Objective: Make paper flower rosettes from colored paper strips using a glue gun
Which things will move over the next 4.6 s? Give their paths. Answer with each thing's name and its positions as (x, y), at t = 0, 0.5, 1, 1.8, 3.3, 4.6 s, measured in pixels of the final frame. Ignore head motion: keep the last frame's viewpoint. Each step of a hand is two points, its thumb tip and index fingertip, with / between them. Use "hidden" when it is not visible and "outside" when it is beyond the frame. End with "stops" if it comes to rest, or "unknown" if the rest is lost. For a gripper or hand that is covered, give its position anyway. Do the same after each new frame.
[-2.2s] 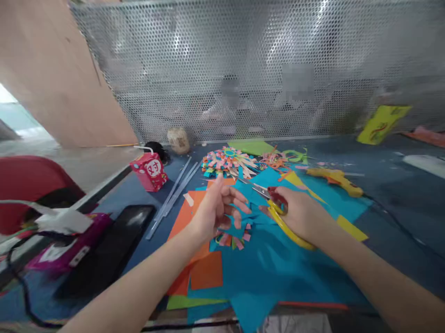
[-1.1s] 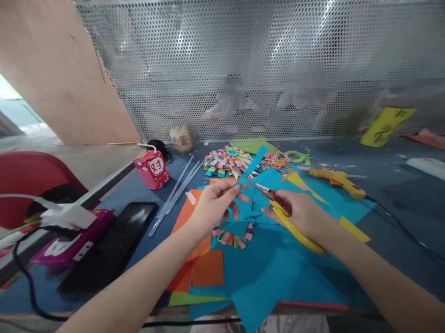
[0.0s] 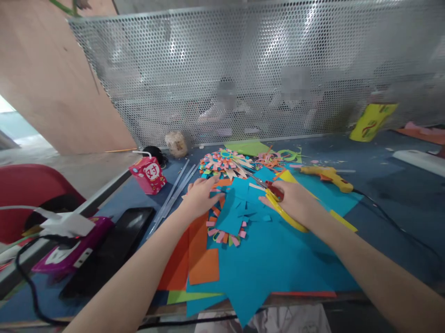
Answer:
long blue paper strip: hidden (224, 184) (214, 153) (242, 164) (243, 190) (228, 178)
left hand: (222, 192)/(221, 177) (222, 191)/(231, 184) (218, 173)/(216, 175) (225, 182)/(228, 177) (243, 200)/(242, 187) (230, 179)/(228, 183)
right hand: (261, 198)/(273, 199) (261, 199)/(268, 198) (260, 198)/(269, 196) (257, 201)/(272, 203) (255, 199)/(263, 195) (254, 206)/(261, 205)

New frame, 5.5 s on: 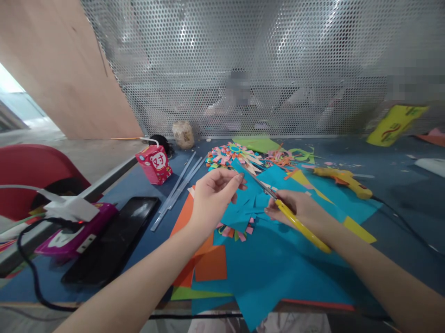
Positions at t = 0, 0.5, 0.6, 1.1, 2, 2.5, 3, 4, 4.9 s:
yellow and red scissors: (281, 203) (281, 204) (281, 204) (282, 204) (281, 205) (290, 190) (295, 180) (293, 171) (288, 172)
long blue paper strip: (241, 172) (242, 174) (242, 174) (244, 175) (247, 179) hidden hidden hidden hidden
left hand: (244, 174)/(241, 180) (244, 175)/(241, 181) (244, 175)/(241, 180) (247, 178)/(242, 183) (252, 180)/(246, 187) (243, 183)/(239, 188) (230, 186)/(231, 178) (261, 172)/(268, 160) (261, 164)/(264, 157)
right hand: (265, 211)/(274, 212) (265, 211)/(276, 214) (263, 211)/(276, 216) (265, 212)/(277, 215) (263, 210)/(279, 217) (269, 192)/(284, 202) (286, 180)/(295, 184) (292, 172)/(295, 175) (288, 173)/(293, 174)

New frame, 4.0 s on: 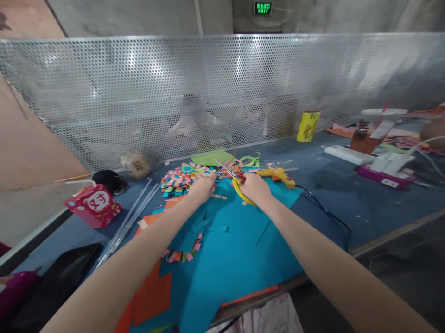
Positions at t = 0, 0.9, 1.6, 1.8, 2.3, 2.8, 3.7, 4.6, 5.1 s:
left hand: (213, 187)/(218, 175) (213, 180)/(215, 173) (220, 189)/(220, 184) (219, 187)/(220, 181) (219, 187)/(218, 177) (219, 180)/(217, 174) (217, 150)/(216, 152) (201, 188)/(198, 177) (206, 206)/(198, 187)

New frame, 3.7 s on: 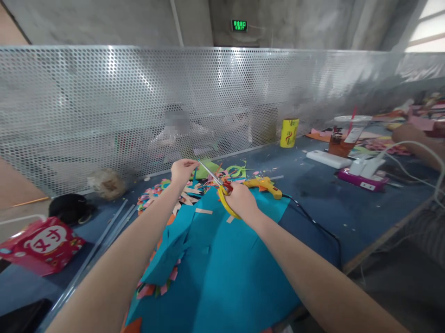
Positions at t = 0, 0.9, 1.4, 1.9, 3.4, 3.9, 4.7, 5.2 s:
yellow and red scissors: (222, 190) (225, 197) (226, 198) (227, 201) (225, 206) (222, 211) (224, 211) (224, 215)
small blue paper sheet: (168, 254) (168, 254) (164, 259) (152, 230) outside outside stops
left hand: (200, 164)/(200, 166) (184, 209)/(180, 196) (190, 229)/(181, 206) (179, 203)/(171, 187) (121, 272)/(105, 256) unknown
right hand: (222, 191)/(226, 194) (224, 198)/(229, 199) (224, 201)/(232, 202) (226, 202)/(232, 201) (224, 208)/(230, 208) (223, 215)/(229, 205) (224, 213)/(228, 205) (201, 261)/(193, 238)

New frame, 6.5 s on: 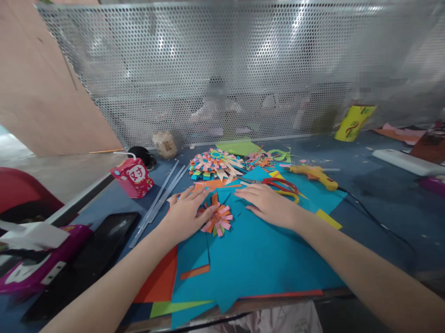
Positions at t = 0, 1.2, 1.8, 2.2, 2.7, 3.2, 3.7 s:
paper rosette with orange tails: (217, 218) (207, 192) (209, 192) (192, 181) (215, 203) (201, 197) (207, 203)
small blue paper sheet: (194, 252) (194, 252) (194, 252) (211, 244) (212, 252) (193, 249) (171, 239)
left hand: (215, 208)/(213, 191) (196, 181)/(197, 189) (208, 194)/(202, 191) (191, 184)/(184, 184) (211, 204)/(208, 188) (197, 194)/(195, 186) (201, 197)/(202, 193)
right hand: (246, 208)/(233, 198) (242, 219)/(231, 200) (244, 218)/(231, 202) (247, 220)/(231, 202) (248, 217)/(231, 199) (248, 209)/(232, 195) (246, 212)/(230, 198)

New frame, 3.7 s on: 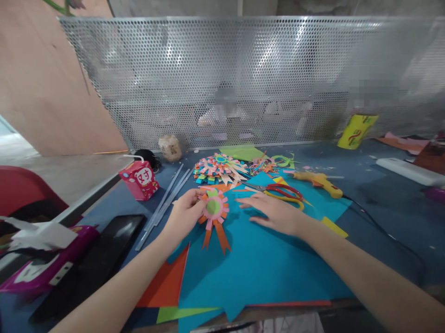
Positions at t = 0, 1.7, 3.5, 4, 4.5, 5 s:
yellow glue gun: (318, 181) (318, 181) (318, 181) (325, 162) (335, 136) (260, 182)
left hand: (208, 200)/(208, 197) (211, 204)/(215, 194) (208, 198)/(211, 205) (210, 199)/(212, 207) (208, 194)/(213, 201) (201, 192)/(203, 201)
right hand: (252, 217)/(236, 202) (280, 280)/(267, 263) unknown

